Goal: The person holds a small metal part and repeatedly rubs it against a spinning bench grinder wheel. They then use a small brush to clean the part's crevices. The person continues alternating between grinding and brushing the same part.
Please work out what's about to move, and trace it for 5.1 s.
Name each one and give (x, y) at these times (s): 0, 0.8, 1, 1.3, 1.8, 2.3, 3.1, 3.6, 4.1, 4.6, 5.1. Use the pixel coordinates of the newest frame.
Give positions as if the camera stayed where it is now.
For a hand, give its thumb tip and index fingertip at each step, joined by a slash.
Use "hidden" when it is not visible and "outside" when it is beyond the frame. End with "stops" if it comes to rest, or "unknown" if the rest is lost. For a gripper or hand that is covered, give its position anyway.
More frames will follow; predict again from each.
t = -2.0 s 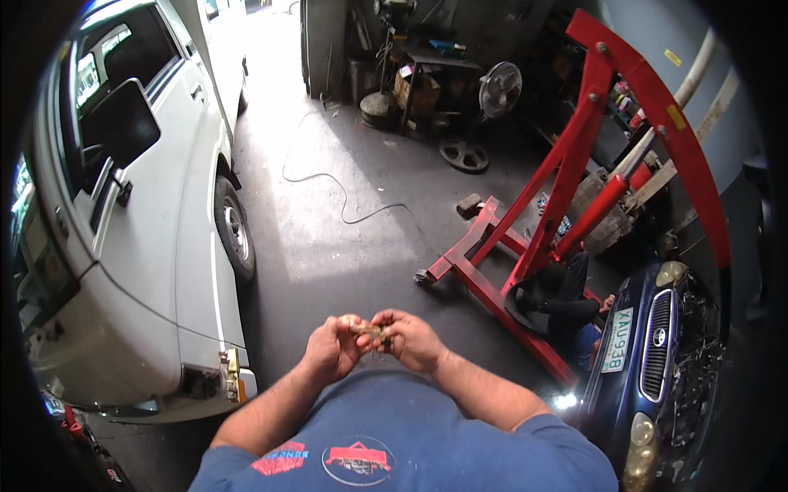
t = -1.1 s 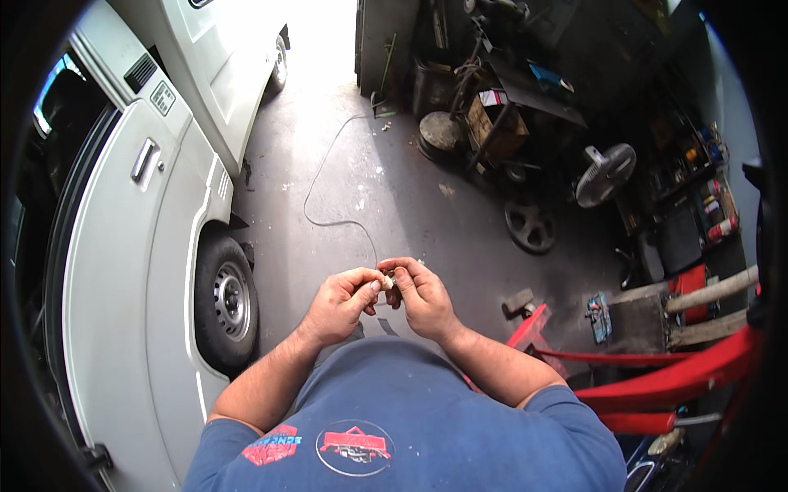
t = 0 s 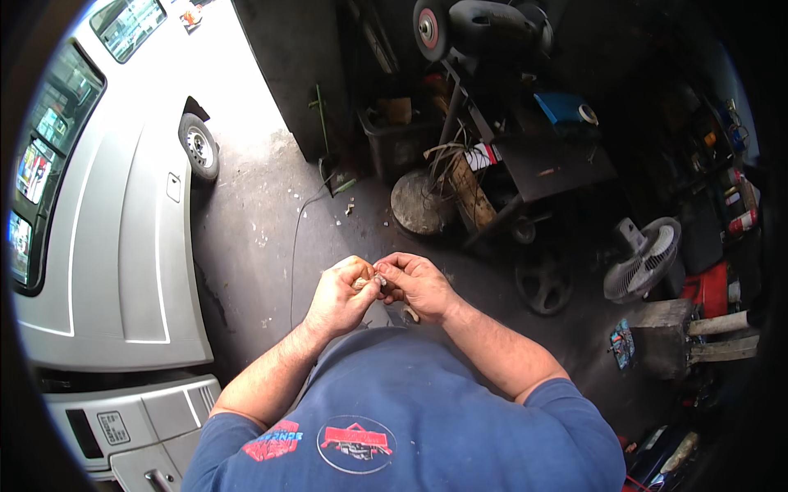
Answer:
small metal rocker arm: (382, 282) (373, 107) (376, 104) (375, 110) (372, 112) (378, 122) (430, 229) (432, 190) (443, 108) (456, 106) (438, 81)
strip of beige masking tape: (364, 282) (361, 102) (366, 100) (366, 106) (365, 110) (376, 97) hidden hidden hidden hidden hidden
left hand: (377, 280)/(367, 284) (368, 104)/(371, 109) (369, 99)/(372, 104) (367, 97)/(364, 108) (362, 110)/(366, 110) (360, 91)/(361, 101) (401, 70)/(392, 78) (337, 161)/(339, 147) (362, 142)/(364, 141) (446, 108)/(445, 101) (434, 86)/(431, 76)
right hand: (383, 264)/(372, 269) (387, 103)/(383, 101) (385, 101)/(382, 101) (385, 112)/(378, 111) (376, 109)/(377, 106) (385, 123)/(385, 120) (428, 232)/(435, 227) (429, 185)/(433, 185) (441, 108)/(442, 105) (456, 107)/(452, 103) (449, 82)/(445, 80)

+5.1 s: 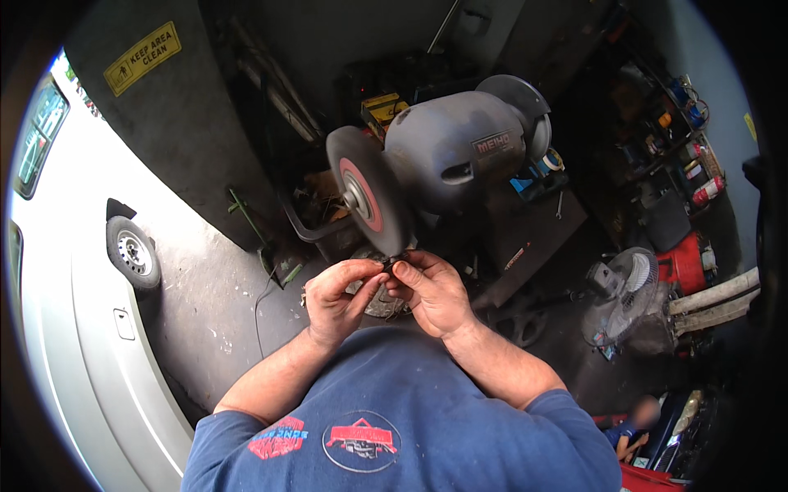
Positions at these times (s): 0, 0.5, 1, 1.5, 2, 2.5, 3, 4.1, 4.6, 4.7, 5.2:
small metal rocker arm: (388, 264) (385, 259) (380, 259) (382, 258) (390, 270) (384, 261) (391, 262) (399, 262) (409, 263) (419, 281) (400, 271)
left hand: (383, 276)/(376, 265) (379, 266)/(371, 258) (375, 265)/(367, 259) (377, 269)/(366, 262) (389, 285)/(378, 271) (382, 269)/(380, 262) (387, 266)/(388, 265) (382, 266)/(393, 268) (391, 266)/(401, 272) (406, 288)/(407, 280) (385, 274)/(392, 271)
right hand: (404, 263)/(397, 255) (406, 260)/(401, 255) (398, 256)/(390, 254) (399, 257)/(390, 253) (402, 273)/(391, 262) (401, 258)/(387, 254) (405, 262)/(399, 256) (398, 273)/(401, 261) (407, 274)/(414, 260) (414, 290)/(426, 273) (400, 285)/(405, 270)

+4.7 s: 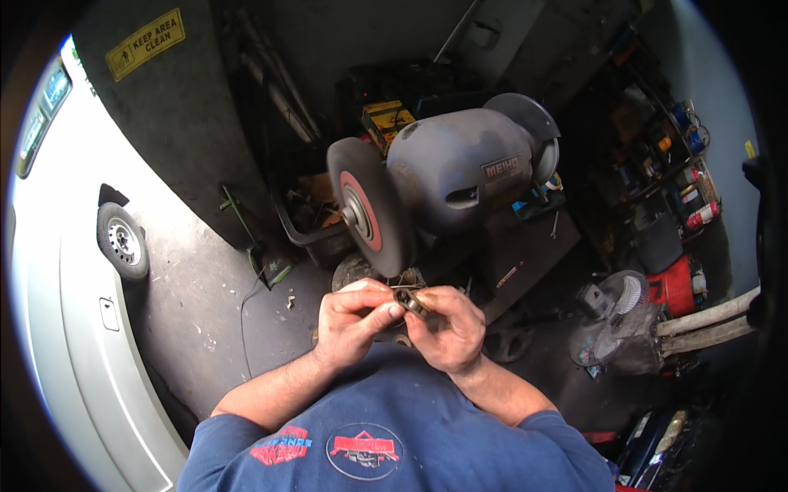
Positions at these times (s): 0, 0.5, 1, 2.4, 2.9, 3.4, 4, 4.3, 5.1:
small metal rocker arm: (412, 303) (393, 290) (381, 279) (378, 277) (379, 280) (389, 282) (371, 279) (374, 280) (375, 293)
left hand: (399, 309)/(400, 300) (378, 292)/(385, 290) (375, 280)/(380, 281) (379, 285)/(375, 278) (376, 292)/(370, 278) (381, 286)/(377, 279) (367, 284)/(361, 282) (371, 290)/(363, 286) (370, 307)/(366, 298)
right hand: (408, 312)/(421, 297) (393, 305)/(399, 290) (390, 280)/(390, 281) (390, 279)/(380, 277) (388, 288)/(377, 282) (407, 273)/(394, 269) (394, 274)/(380, 271) (395, 276)/(382, 274) (396, 290)/(382, 287)

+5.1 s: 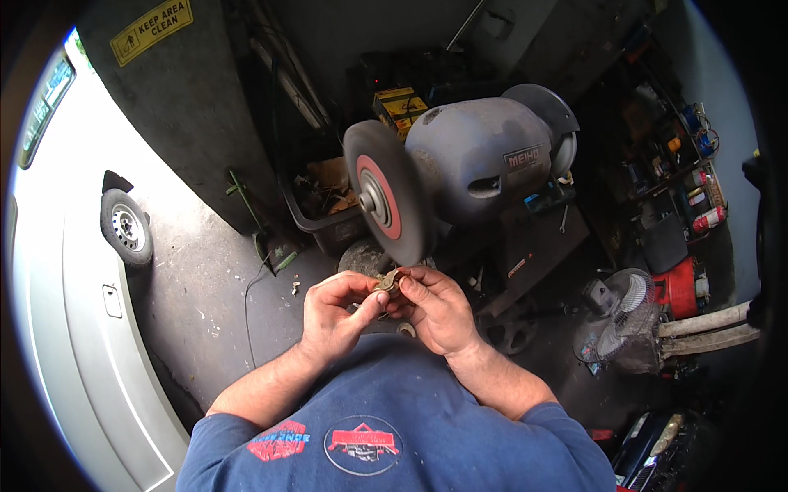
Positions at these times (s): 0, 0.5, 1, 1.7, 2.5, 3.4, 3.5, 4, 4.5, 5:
small metal rocker arm: (388, 282) (389, 269) (402, 269) (410, 267) (389, 279) (389, 266) (392, 266) (397, 280) (395, 280) (387, 268)
left hand: (383, 296)/(378, 287) (372, 264)/(379, 270) (389, 263)/(394, 269) (397, 264)/(399, 269) (375, 281)/(389, 288) (378, 262)/(391, 274) (383, 263)/(395, 276) (384, 285)/(396, 301) (385, 286)/(388, 275) (382, 269)/(374, 259)
right hand: (410, 279)/(395, 276) (407, 263)/(395, 264) (422, 260)/(410, 262) (429, 261)/(412, 263) (407, 278)/(402, 278) (411, 263)/(401, 261) (414, 262)/(405, 262) (412, 284)/(407, 274) (405, 282)/(400, 270) (407, 266)/(394, 264)

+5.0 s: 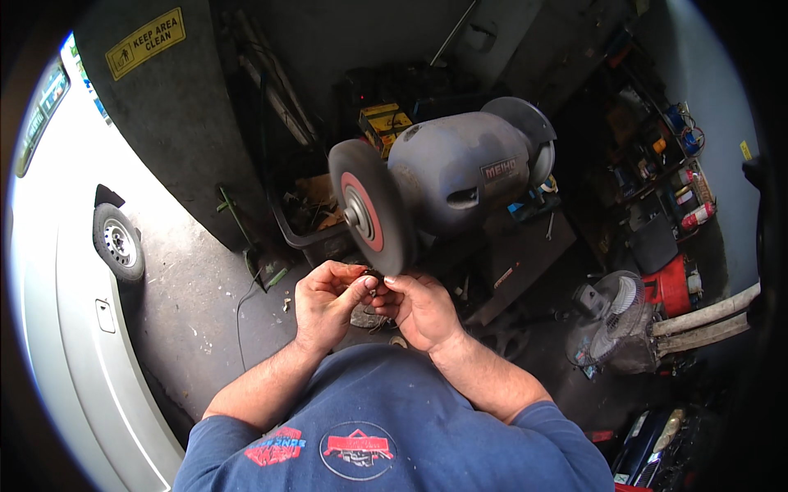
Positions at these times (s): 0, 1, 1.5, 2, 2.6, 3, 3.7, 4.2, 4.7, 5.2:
small metal rocker arm: (374, 279) (383, 281) (377, 279) (381, 282) (373, 283) (371, 279) (392, 283) (379, 288) (387, 285) (380, 284)
left hand: (369, 280)/(361, 271) (377, 283)/(376, 274) (370, 278)/(368, 275) (371, 277)/(368, 275) (363, 294)/(357, 293) (364, 279)/(355, 282) (379, 282)/(378, 279) (366, 286)/(368, 282) (372, 274)/(375, 279) (371, 281)/(375, 281)
right hand: (393, 277)/(381, 275) (396, 286)/(395, 278) (391, 278)/(384, 279) (391, 275)/(383, 274) (388, 287)/(378, 282) (388, 275)/(378, 278) (404, 280)/(395, 273) (393, 288)/(376, 291) (401, 278)/(386, 288) (391, 284)/(377, 290)

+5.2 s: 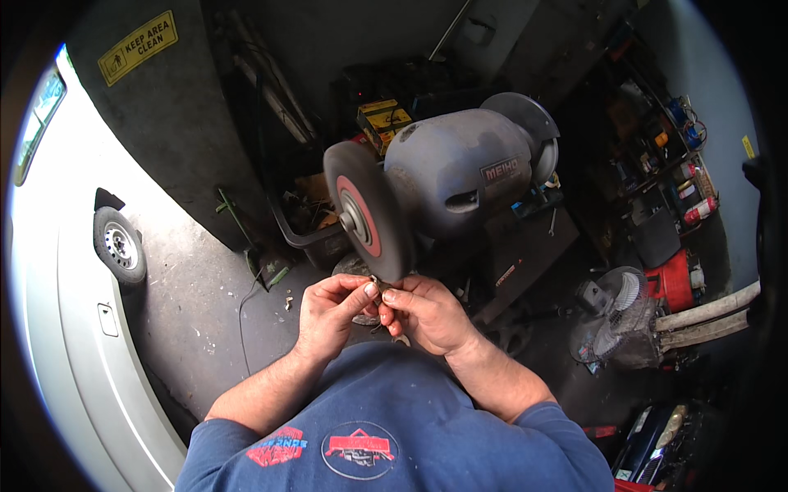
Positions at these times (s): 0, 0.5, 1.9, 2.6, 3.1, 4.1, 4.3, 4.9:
small metal rocker arm: (379, 289) (396, 290) (392, 290) (394, 298) (383, 293) stops
left hand: (370, 286)/(373, 285) (381, 294)/(387, 290) (375, 293)/(383, 287) (384, 301)/(387, 295) (370, 291)/(377, 288) (371, 293)/(372, 287) stops
right hand: (390, 289)/(376, 296) (398, 301)/(395, 287) (390, 301)/(393, 289) (398, 316)/(401, 289) (385, 304)/(377, 303) (396, 286)/(379, 296) (394, 285)/(378, 291) (387, 292)/(374, 299)

